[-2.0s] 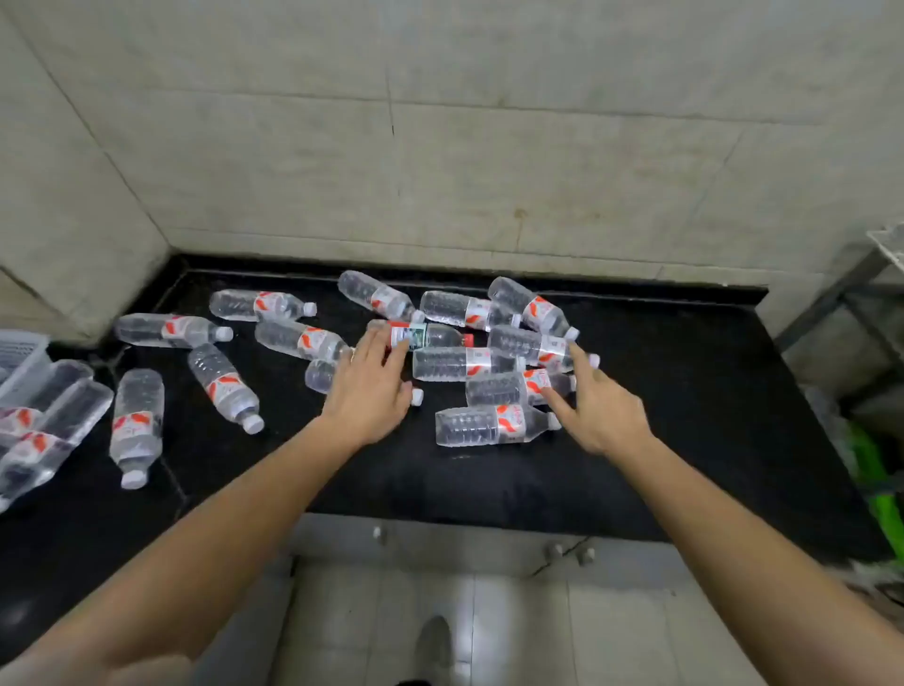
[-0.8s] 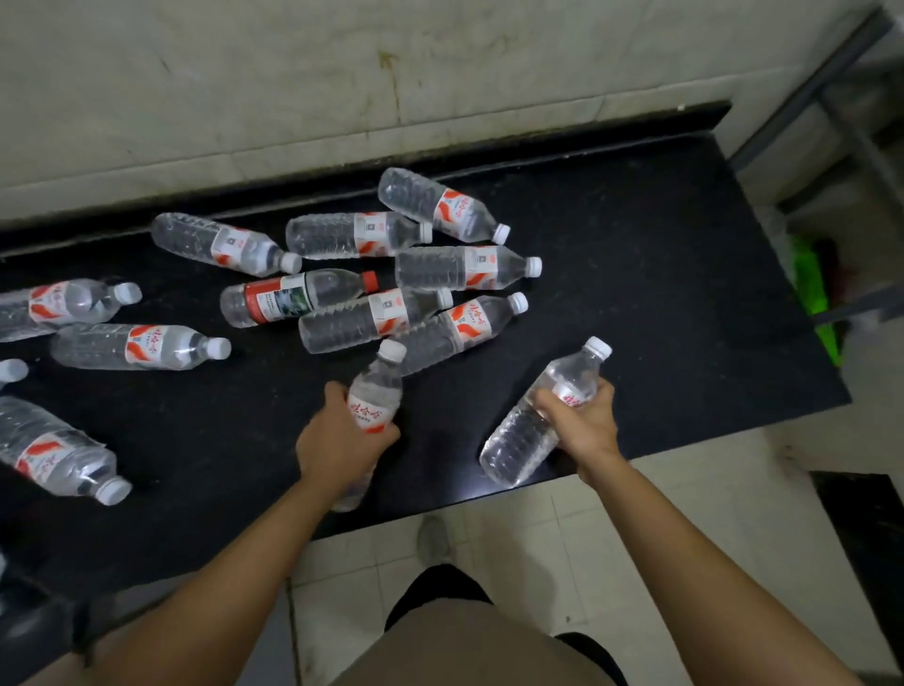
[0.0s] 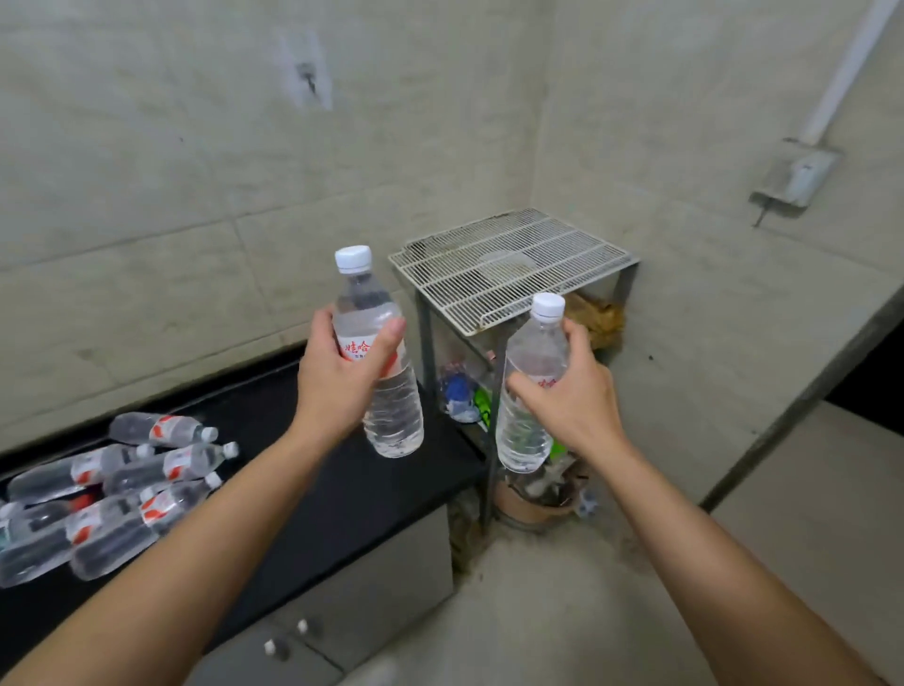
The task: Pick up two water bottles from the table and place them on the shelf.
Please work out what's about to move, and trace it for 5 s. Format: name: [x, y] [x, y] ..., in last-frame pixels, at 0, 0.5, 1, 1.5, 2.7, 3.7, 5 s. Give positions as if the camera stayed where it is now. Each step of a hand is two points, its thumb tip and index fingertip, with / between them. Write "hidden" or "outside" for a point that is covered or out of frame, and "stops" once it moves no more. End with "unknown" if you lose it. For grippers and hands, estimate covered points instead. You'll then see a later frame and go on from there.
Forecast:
clear water bottle with white cap: [377, 356] [498, 248] [486, 197] [456, 182] [446, 200] [451, 190] [451, 190]
clear water bottle with white cap: [533, 385] [601, 255] [562, 176] [496, 170] [470, 195] [472, 187] [472, 187]
left hand: [399, 322]/[369, 315] [507, 221]/[486, 228] [497, 183]/[470, 188] [465, 176]/[441, 177] [466, 222]/[445, 219] [368, 224]/[334, 213] outside
right hand: [511, 377]/[545, 328] [584, 258]/[605, 237] [544, 184]/[563, 170] [480, 174]/[489, 160] [468, 225]/[474, 218] [414, 215]/[409, 181] [142, 474]/[133, 442]

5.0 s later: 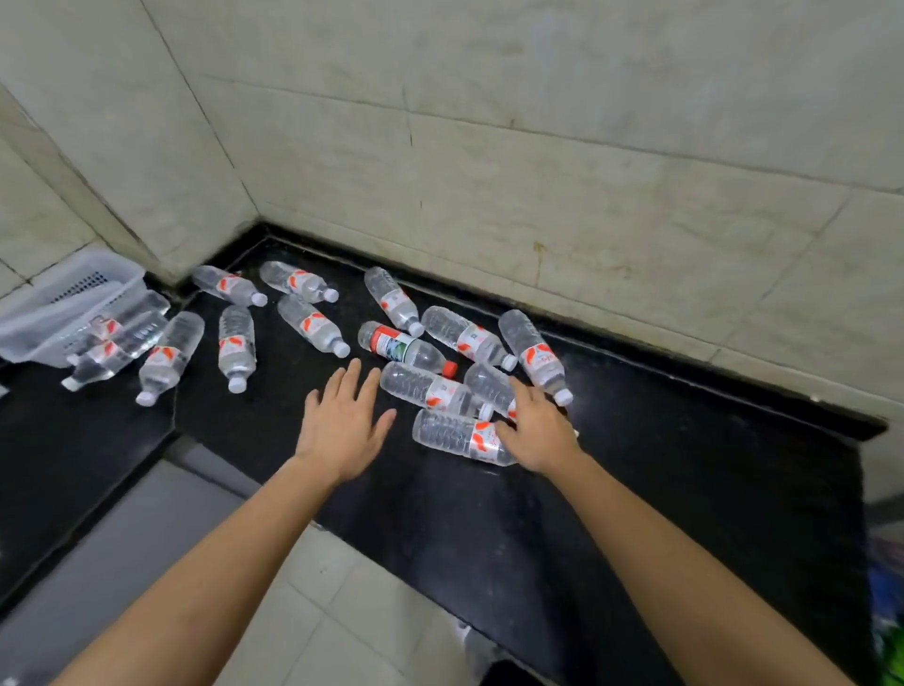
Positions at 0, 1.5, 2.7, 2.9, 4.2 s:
clear water bottle with white cap: [431, 392] [434, 435] outside outside outside
clear water bottle with white cap: [466, 437] [470, 505] hidden hidden outside
left hand: [390, 407]/[371, 365] [455, 439]/[446, 429] outside outside outside
right hand: [499, 422]/[513, 378] [455, 478]/[498, 497] unknown

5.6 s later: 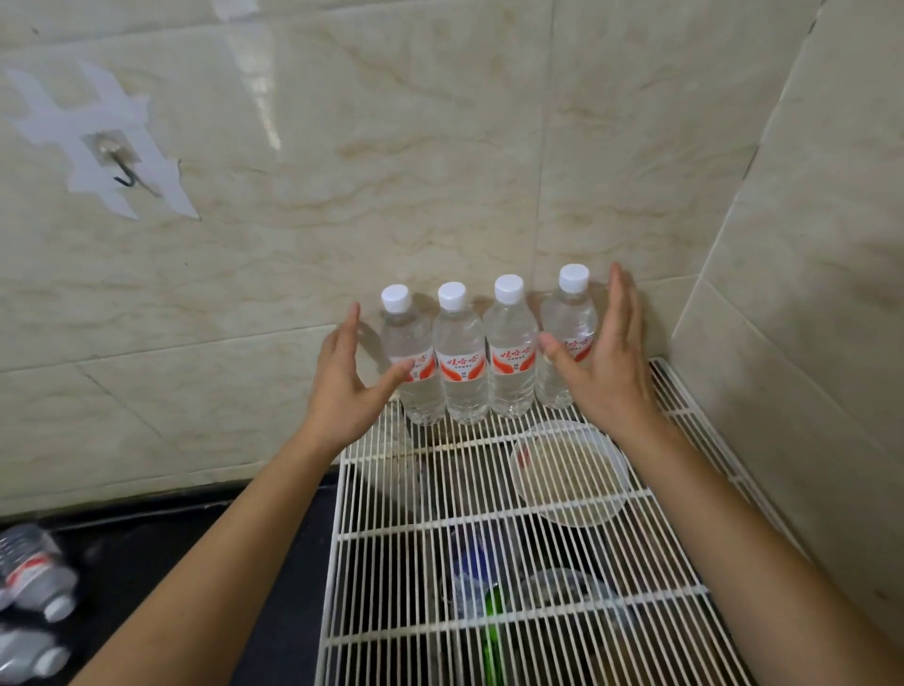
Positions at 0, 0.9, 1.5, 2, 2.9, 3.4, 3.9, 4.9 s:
clear water bottle with white cap: [25, 656] [25, 656] [25, 656] [25, 656] outside outside outside outside
left hand: [406, 361]/[356, 305] outside outside outside outside outside outside outside
right hand: [543, 332]/[617, 266] outside outside outside outside outside outside outside

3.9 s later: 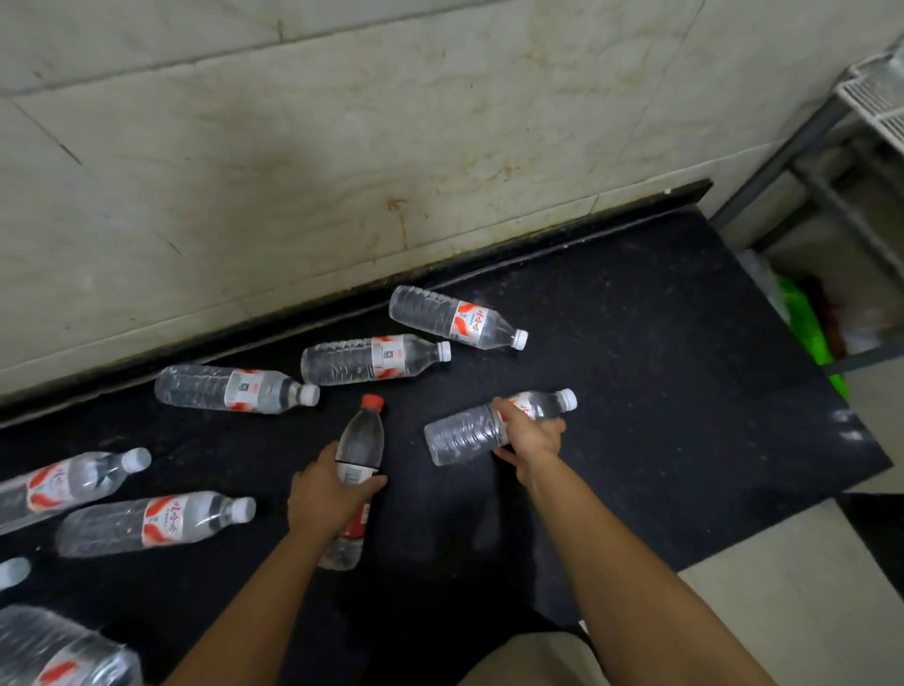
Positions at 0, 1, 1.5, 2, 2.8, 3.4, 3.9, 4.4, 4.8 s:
water bottle with red cap: [353, 481] outside outside outside outside outside outside outside outside
clear water bottle with white cap: [497, 426] outside outside outside outside outside outside outside outside
left hand: [385, 476]/[346, 447] outside outside outside outside outside outside outside outside/[890, 309]
right hand: [492, 399]/[535, 417] outside outside outside outside outside outside outside outside

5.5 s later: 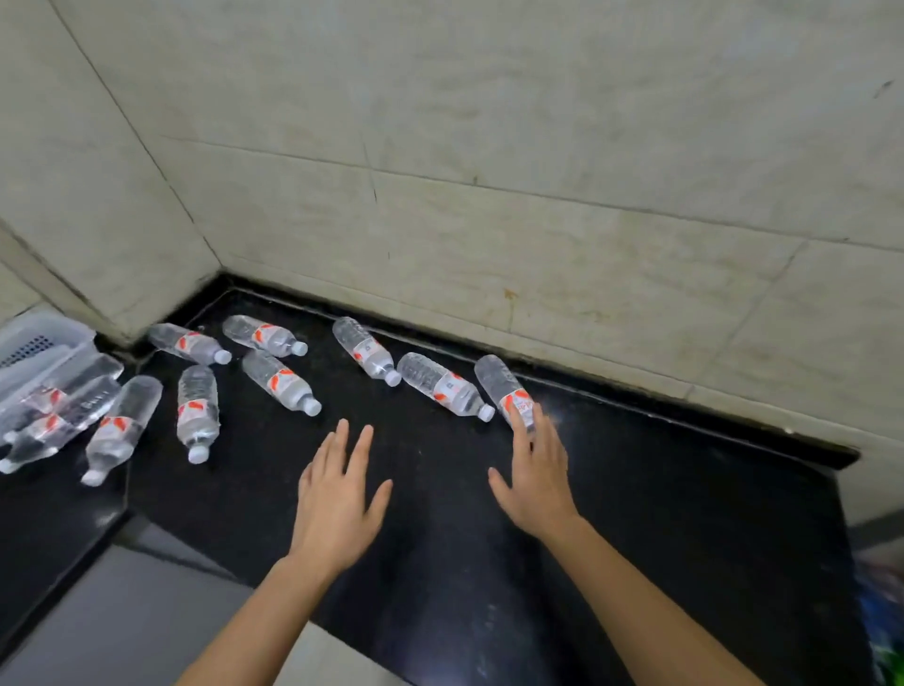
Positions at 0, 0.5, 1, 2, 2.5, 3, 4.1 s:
clear water bottle with white cap: [444, 386] [444, 386] [448, 382] [458, 433] [462, 432] [576, 491] hidden
clear water bottle with white cap: [507, 393] [507, 393] [515, 404] [559, 480] [559, 506] [695, 649] hidden
left hand: [386, 485]/[363, 430] [419, 412]/[414, 370] [457, 403]/[469, 374] [456, 457]/[466, 415] [482, 439]/[471, 416] [609, 447]/[622, 485] unknown
right hand: [491, 469]/[520, 409] [525, 456]/[567, 415] [529, 453]/[544, 441] [558, 462]/[576, 457] [530, 501]/[588, 490] [748, 623]/[800, 614] unknown

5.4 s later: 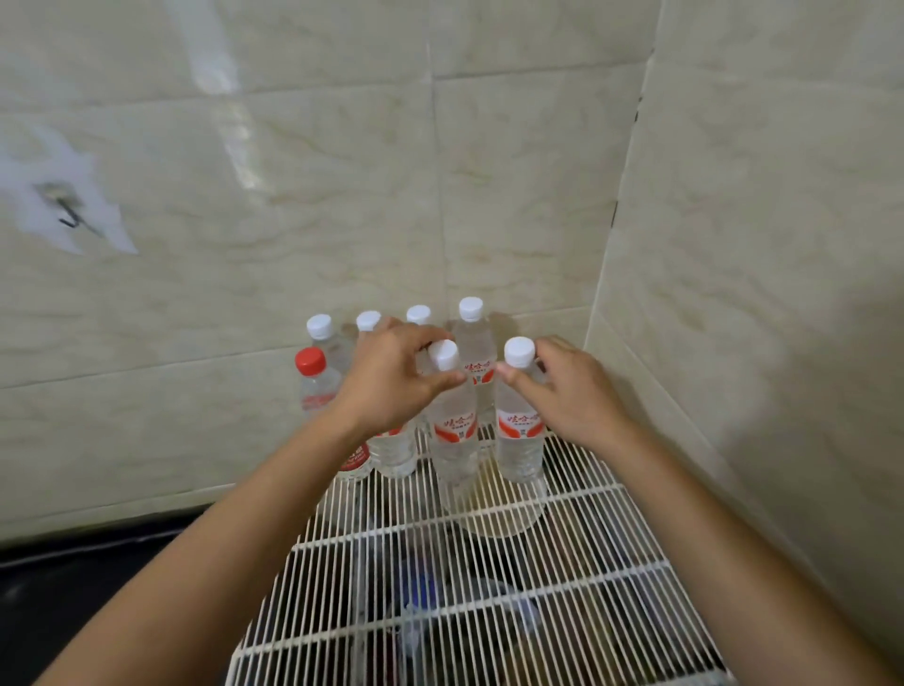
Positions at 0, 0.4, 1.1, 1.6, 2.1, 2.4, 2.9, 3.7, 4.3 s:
clear water bottle with white cap: [452, 413] [432, 406] [416, 404] hidden hidden hidden hidden hidden hidden
clear water bottle with white cap: [518, 410] [480, 393] [458, 397] hidden hidden hidden hidden hidden hidden
left hand: [464, 376]/[451, 343] [446, 369]/[432, 333] [196, 476]/[145, 426] outside unknown
right hand: [498, 363]/[515, 365] [460, 352]/[478, 338] [298, 439]/[315, 371] outside outside outside outside outside outside

